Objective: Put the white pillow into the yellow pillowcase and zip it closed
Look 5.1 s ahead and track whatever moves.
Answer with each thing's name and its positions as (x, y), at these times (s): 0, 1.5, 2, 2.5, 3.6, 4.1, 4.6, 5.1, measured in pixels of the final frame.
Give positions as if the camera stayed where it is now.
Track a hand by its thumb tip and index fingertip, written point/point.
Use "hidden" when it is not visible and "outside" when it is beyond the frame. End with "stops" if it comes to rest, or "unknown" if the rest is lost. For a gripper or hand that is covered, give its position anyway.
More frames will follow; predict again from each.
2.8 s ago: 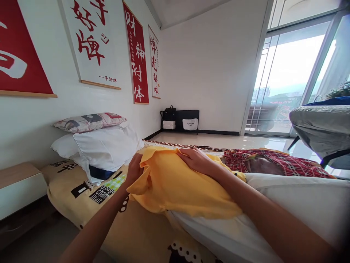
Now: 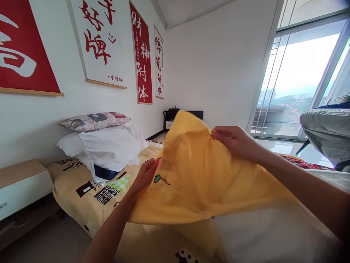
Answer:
yellow pillowcase: (200, 175) (238, 174) hidden hidden (158, 181) (150, 197) (152, 198) (152, 208)
white pillow: (268, 234) (268, 234) (281, 224) (280, 217) (246, 239) (240, 233) (242, 232) (244, 251)
right hand: (208, 135)/(218, 144) (265, 112)/(262, 122) (241, 210)/(231, 191) (282, 245)/(255, 224) (194, 207)/(191, 208) (196, 232)/(193, 237) (193, 214)/(196, 218) (204, 231)/(194, 220)

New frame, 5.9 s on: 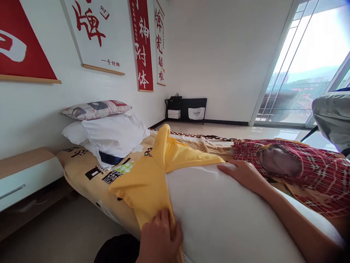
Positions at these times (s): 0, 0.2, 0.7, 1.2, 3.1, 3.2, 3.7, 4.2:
yellow pillowcase: (152, 178) (153, 178) (170, 163) (177, 187) hidden (191, 166) (192, 161) (190, 162)
white pillow: (230, 216) (235, 223) (273, 224) (269, 231) hidden hidden hidden (304, 231)
left hand: (172, 215)/(164, 210) (173, 218)/(173, 229) (222, 223)/(216, 241) (174, 218)/(169, 210) (146, 164)/(145, 166) (148, 160)/(136, 150) (158, 156)/(159, 147) (162, 155)/(163, 151)
right hand: (217, 166)/(223, 172) (217, 166)/(225, 169) (244, 151)/(252, 156) (239, 166)/(245, 177) unknown

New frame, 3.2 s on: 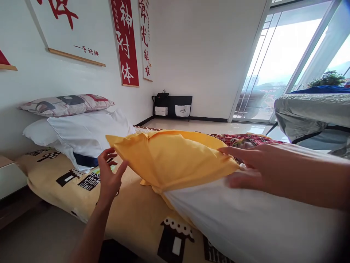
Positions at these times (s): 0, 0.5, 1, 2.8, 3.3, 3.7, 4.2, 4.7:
yellow pillowcase: (172, 162) (174, 157) (172, 158) (232, 172) (205, 169) (189, 164) (179, 172) (181, 163)
white pillow: hidden hidden (262, 218) (275, 237) stops
left hand: (127, 160)/(113, 150) (139, 154)/(141, 145) (144, 153)/(145, 149) (131, 140)/(133, 148) (133, 156)/(139, 152) (144, 163)/(143, 161) (131, 165)/(125, 157) (124, 138)/(125, 141)

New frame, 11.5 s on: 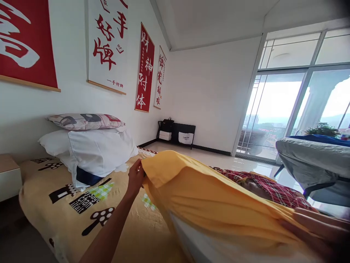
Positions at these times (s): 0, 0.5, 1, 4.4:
yellow pillowcase: (208, 201) (186, 193) (192, 195) (168, 240)
white pillow: (224, 246) (224, 246) (224, 246) (332, 255)
left hand: (147, 165)/(147, 167) (139, 172)/(139, 173) (136, 169)/(138, 174) (139, 204)/(132, 207)

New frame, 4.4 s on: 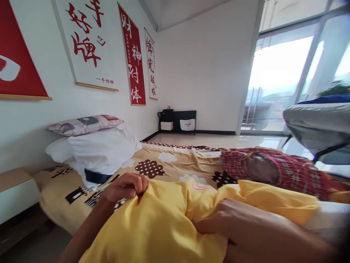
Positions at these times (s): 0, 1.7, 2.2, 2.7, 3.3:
yellow pillowcase: (170, 223) (186, 184) (184, 183) (180, 181) (177, 179)
white pillow: (329, 219) (272, 175) (274, 178) (242, 199) (237, 196)
left hand: (136, 195)/(133, 198) (156, 173)/(161, 176) unknown

